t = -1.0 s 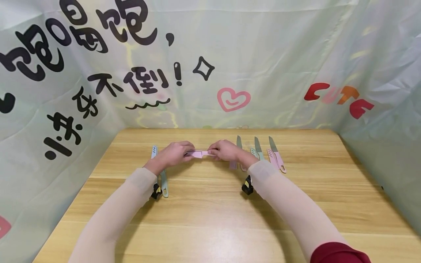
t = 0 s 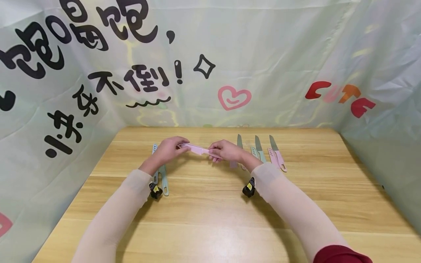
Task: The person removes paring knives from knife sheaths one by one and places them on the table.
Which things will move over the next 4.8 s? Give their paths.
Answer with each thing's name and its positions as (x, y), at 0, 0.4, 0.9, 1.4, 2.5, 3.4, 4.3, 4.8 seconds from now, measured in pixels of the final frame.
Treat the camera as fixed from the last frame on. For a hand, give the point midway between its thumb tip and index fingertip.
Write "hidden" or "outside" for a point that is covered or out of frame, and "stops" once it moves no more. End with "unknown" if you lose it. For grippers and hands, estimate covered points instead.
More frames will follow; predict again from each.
pink paring knife: (207, 152) (207, 155) (205, 155) (205, 158) (206, 162) (207, 167) stops
pink knife sheath: (194, 149) (194, 150) (192, 150) (192, 153) (193, 157) (193, 160) stops
left hand: (193, 146) (190, 144) (186, 142) (187, 145) (189, 149) (190, 153) stops
right hand: (212, 153) (212, 156) (211, 157) (210, 159) (211, 163) (210, 169) stops

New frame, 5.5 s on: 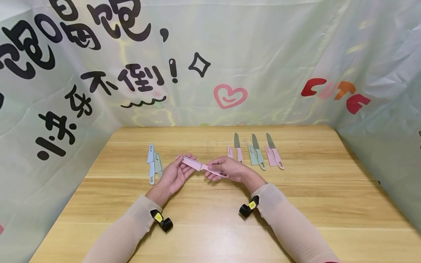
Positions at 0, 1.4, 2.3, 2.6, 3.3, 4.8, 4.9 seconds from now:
pink paring knife: (205, 168) (209, 168) (211, 168) (212, 168) (214, 168) (219, 167) (220, 167)
left hand: (188, 156) (187, 155) (186, 154) (185, 154) (184, 154) stops
right hand: (209, 169) (214, 169) (216, 170) (217, 170) (219, 170) (223, 168) (224, 168)

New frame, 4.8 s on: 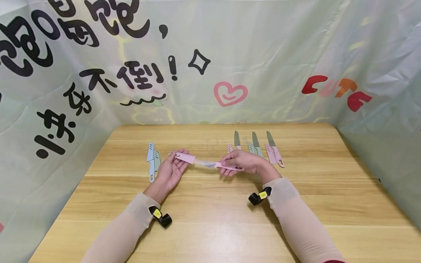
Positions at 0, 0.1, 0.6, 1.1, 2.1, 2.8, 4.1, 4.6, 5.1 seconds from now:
pink paring knife: (219, 165) (220, 165) (222, 164) (224, 163) (221, 152) (223, 147) (222, 144) stops
pink knife sheath: (185, 157) (185, 157) (184, 157) (183, 156) (186, 158) (189, 154) (200, 147) (201, 145) (203, 145)
left hand: (180, 151) (180, 151) (180, 150) (178, 150) (182, 151) (187, 146) (200, 140) (203, 139) (205, 138)
right hand: (223, 167) (224, 166) (227, 166) (229, 165) (227, 154) (227, 149) (226, 145) stops

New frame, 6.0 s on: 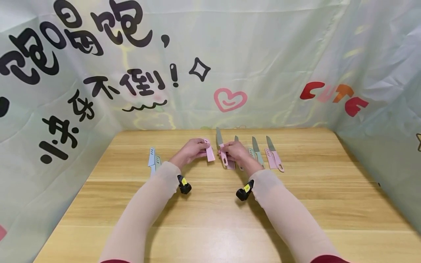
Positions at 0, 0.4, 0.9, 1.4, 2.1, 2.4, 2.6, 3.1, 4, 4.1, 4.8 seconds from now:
left hand: (212, 145) (215, 148) (217, 150) (218, 152) (215, 154) (215, 155) (215, 155) (213, 155) (199, 152) (197, 153) (184, 153)

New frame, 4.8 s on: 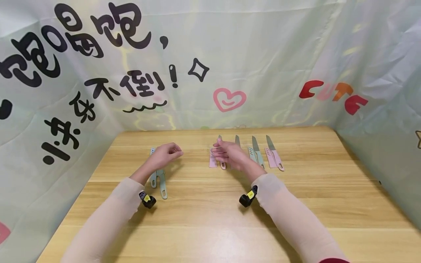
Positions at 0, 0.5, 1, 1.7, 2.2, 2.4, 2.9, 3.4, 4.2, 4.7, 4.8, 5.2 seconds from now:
green paring knife in sheath: (162, 178) (162, 178) (162, 178) (162, 178) (155, 178) (155, 178) (160, 176) (164, 173) (172, 171) (175, 169) (174, 168) (173, 166)
left hand: (184, 153) (174, 159) (166, 166) (163, 174) (163, 176) (164, 176) (169, 173) (172, 171) (174, 170) (175, 169) (175, 168) (174, 166)
right hand: (219, 142) (203, 154) (188, 163) (171, 175) (166, 178) (166, 179) (171, 177) (175, 177) (186, 176) (188, 170) (188, 169) (185, 164)

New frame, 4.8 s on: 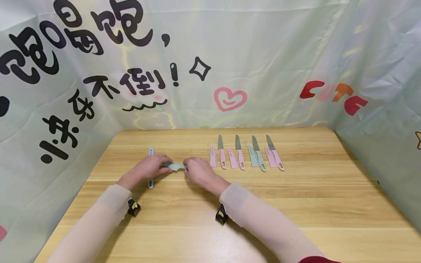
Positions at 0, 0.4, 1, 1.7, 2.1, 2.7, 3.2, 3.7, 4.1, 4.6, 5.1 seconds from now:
green paring knife in sheath: (180, 167) (179, 165) (180, 167) (182, 171) (184, 169) (186, 171) (186, 171) (187, 173) (187, 176) stops
left hand: (175, 168) (174, 165) (174, 166) (176, 169) (175, 165) (170, 160) (167, 161) (170, 164) (173, 167) (175, 169) (176, 170)
right hand: (188, 168) (185, 164) (185, 166) (185, 171) (188, 171) (188, 172) (190, 172) (191, 173) (191, 176) (191, 177) (192, 179)

